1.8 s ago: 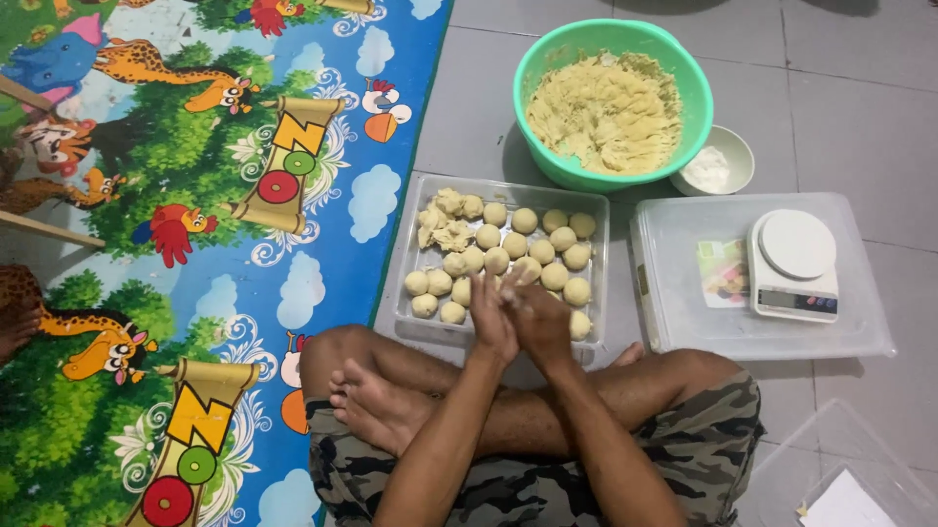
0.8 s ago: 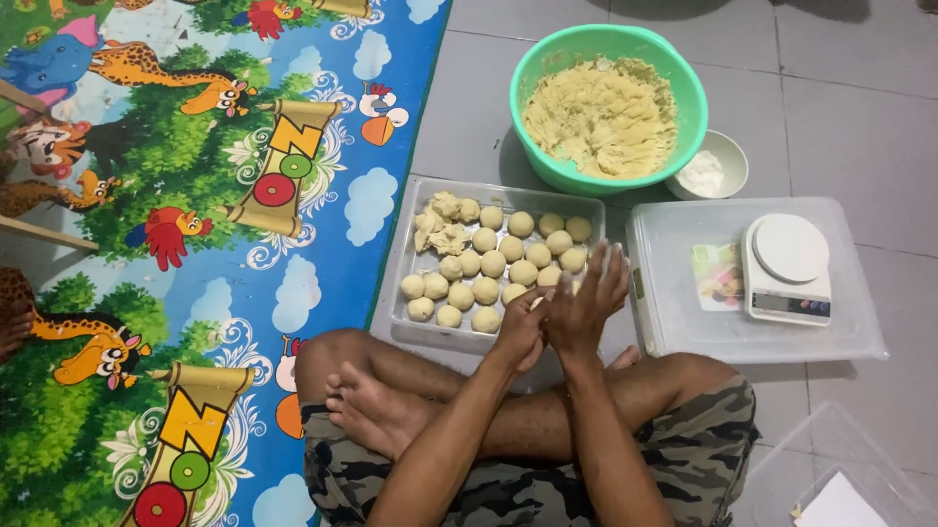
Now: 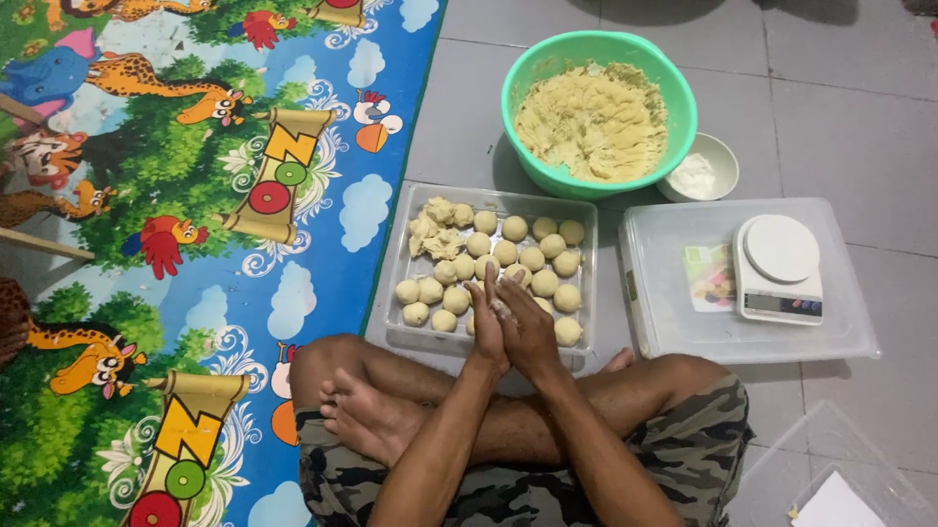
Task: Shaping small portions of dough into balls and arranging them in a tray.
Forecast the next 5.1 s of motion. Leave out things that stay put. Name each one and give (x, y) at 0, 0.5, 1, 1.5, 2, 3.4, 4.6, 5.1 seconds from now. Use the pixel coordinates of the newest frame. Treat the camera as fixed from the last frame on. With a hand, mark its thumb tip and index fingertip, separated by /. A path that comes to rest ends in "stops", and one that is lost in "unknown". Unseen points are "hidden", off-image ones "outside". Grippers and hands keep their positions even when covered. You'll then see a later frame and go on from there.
small pale dough ball: (503, 310) (523, 300) (529, 297) (532, 301) (534, 306) (533, 300) (516, 311) (546, 306)
left hand: (465, 285)/(487, 264) (491, 277)/(523, 273) (505, 276)/(533, 272) (526, 281)/(540, 294) (532, 291)/(507, 259) (507, 284)/(537, 279) (490, 289)/(511, 284) (498, 278)/(524, 258)
right hand: (510, 296)/(527, 287) (513, 296)/(528, 300) (527, 297)/(515, 294) (528, 283)/(562, 246) (518, 298)/(554, 257) (529, 295)/(539, 272) (497, 309)/(499, 281) (553, 285)/(542, 316)

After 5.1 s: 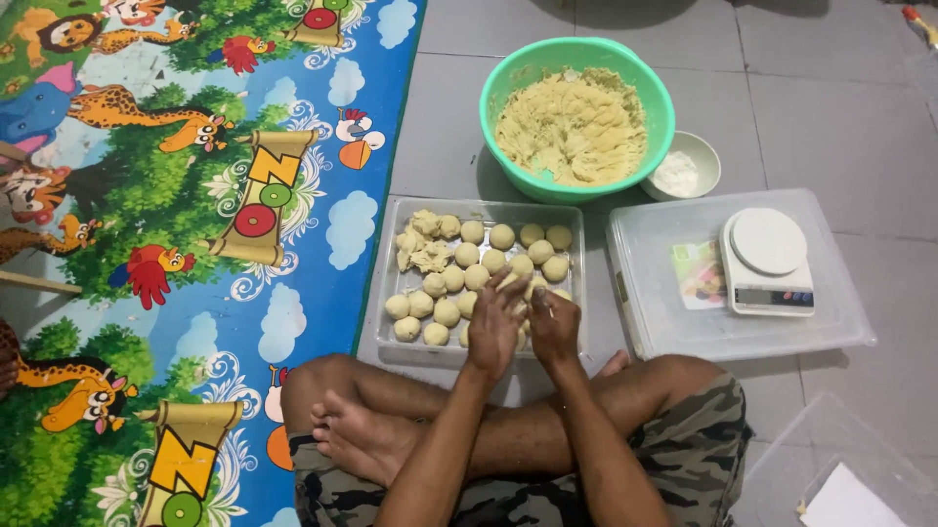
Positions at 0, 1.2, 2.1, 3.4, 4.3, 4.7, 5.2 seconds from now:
small pale dough ball: (531, 310) (534, 332) (526, 317) (524, 331) (519, 321) (516, 320) (512, 319)
left hand: (481, 285)/(506, 264) (523, 295)/(531, 332) (545, 321)/(502, 281) (506, 290)/(520, 333) (486, 289)/(523, 281) (485, 290)/(522, 285) (501, 299)/(490, 283)
right hand: (536, 289)/(528, 321) (552, 281)/(546, 263) (538, 293)/(535, 313) (545, 279)/(529, 273) (498, 307)/(516, 313) (516, 292)/(535, 266) (513, 293)/(523, 266)

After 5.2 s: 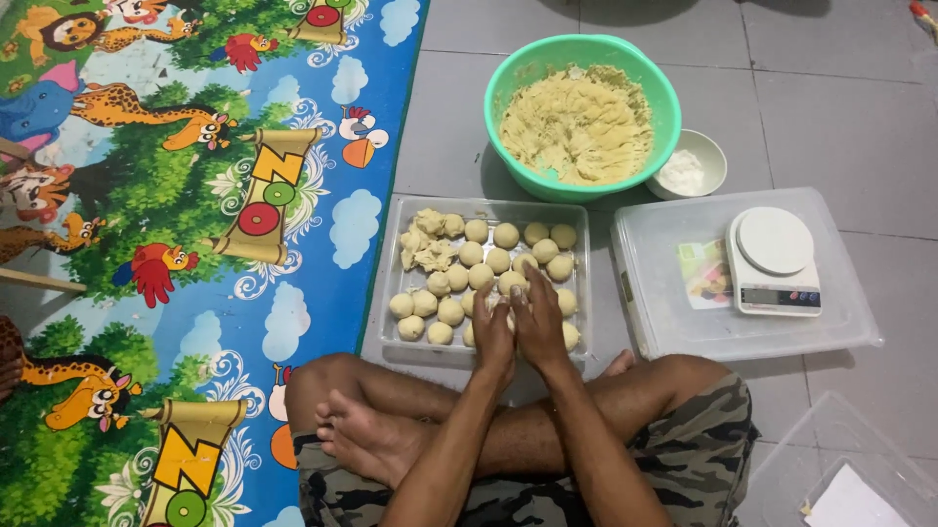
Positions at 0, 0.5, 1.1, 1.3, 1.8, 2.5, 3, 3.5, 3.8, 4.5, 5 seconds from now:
small pale dough ball: (511, 318) (503, 309) (499, 312) (498, 313) (496, 313) (478, 320) (513, 306) (509, 314) (508, 319) (498, 315) (512, 309)
left hand: (500, 298)/(490, 282) (454, 286)/(484, 272) (456, 289)/(497, 272) (506, 301)/(527, 292) (474, 281)/(500, 322) (438, 303)/(439, 288) (486, 282)/(503, 281) (505, 293)/(513, 324) (511, 304)/(496, 270) (489, 299)/(489, 269) (500, 296)/(519, 296)
right hand: (513, 292)/(523, 264) (505, 304)/(505, 304) (497, 305)/(495, 302) (498, 302)/(509, 262) (526, 284)/(511, 275) (493, 316)/(494, 344) (511, 297)/(506, 269) (518, 286)/(527, 256) (541, 279)/(523, 268) (491, 311)/(496, 325) (505, 300)/(499, 315)

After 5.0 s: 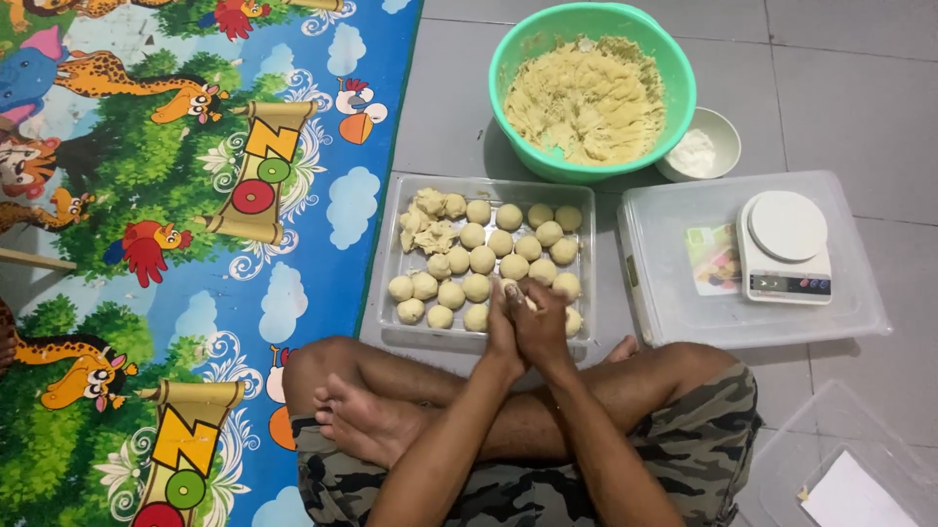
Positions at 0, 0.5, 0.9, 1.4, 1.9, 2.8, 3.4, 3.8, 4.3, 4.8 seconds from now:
small pale dough ball: (517, 296) (509, 297) (517, 306) (507, 302) (496, 297) (525, 299) (517, 297) (511, 296) (504, 295) (530, 310)
left hand: (505, 282)/(524, 282) (525, 278)/(527, 289) (498, 275)/(500, 286) (470, 288)/(439, 262) (466, 265)/(493, 261) (514, 283)/(525, 322) (524, 289)/(498, 255) (490, 276)/(473, 251) (510, 272)/(532, 270) (522, 274)/(528, 308)
right hand: (511, 286)/(505, 302) (512, 277)/(546, 241) (541, 264)/(523, 257) (482, 305)/(465, 310) (499, 308)/(506, 325) (547, 265)/(540, 248) (527, 280)/(514, 280) (502, 281)/(499, 311) (501, 292)/(495, 259) (556, 260)/(561, 243)

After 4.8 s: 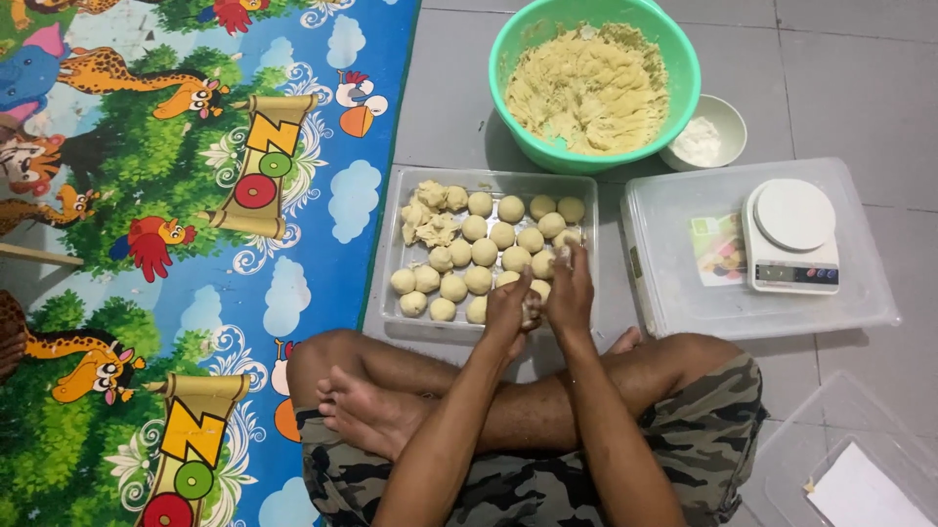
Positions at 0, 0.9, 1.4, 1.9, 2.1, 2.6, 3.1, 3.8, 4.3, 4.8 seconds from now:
small pale dough ball: (533, 303) (507, 283) (514, 291) (521, 298) (520, 296) (516, 289) (512, 283) hidden hidden (562, 307)
left hand: (526, 267)/(531, 301) (507, 274)/(486, 244) (505, 268)/(523, 262) (540, 275)/(549, 293) (528, 276)/(536, 318) (519, 274)/(503, 237) (486, 270)/(508, 256) (510, 276)/(520, 275) (488, 267)/(511, 244) (572, 301)/(582, 282)
right hand: (560, 254)/(566, 236) (502, 278)/(501, 289) (515, 278)/(502, 286) (553, 257)/(561, 235) (557, 253)/(532, 250) (503, 282)/(490, 277) (506, 282)/(509, 297) (521, 273)/(540, 238) (503, 287)/(513, 251) (605, 262)/(604, 236)

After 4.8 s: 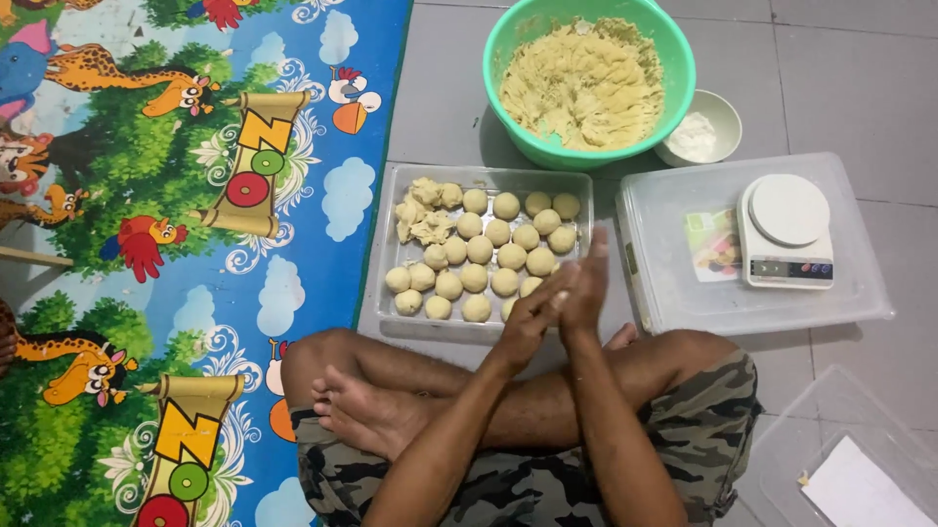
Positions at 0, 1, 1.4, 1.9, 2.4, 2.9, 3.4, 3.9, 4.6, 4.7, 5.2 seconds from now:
small pale dough ball: (558, 302) (546, 313) (538, 310) (528, 307) (537, 309) (547, 310) hidden hidden hidden hidden (528, 316)
left hand: (568, 295)/(577, 276) (554, 302)/(547, 248) (497, 273)/(499, 244) (526, 285)/(522, 261) (460, 271)/(476, 246) (552, 315)/(548, 258) (536, 293)/(548, 276) (498, 279)/(506, 249) (550, 300)/(538, 250) (549, 299)/(536, 251) (510, 272)/(518, 250)
right hand: (601, 255)/(599, 230) (587, 252)/(574, 241) (533, 277)/(546, 244) (556, 258)/(579, 247) (533, 276)/(543, 240) (590, 263)/(564, 256) (522, 289)/(541, 235) (532, 280)/(542, 242) (479, 314)/(478, 264) (462, 321)/(461, 267) (555, 259)/(525, 266)

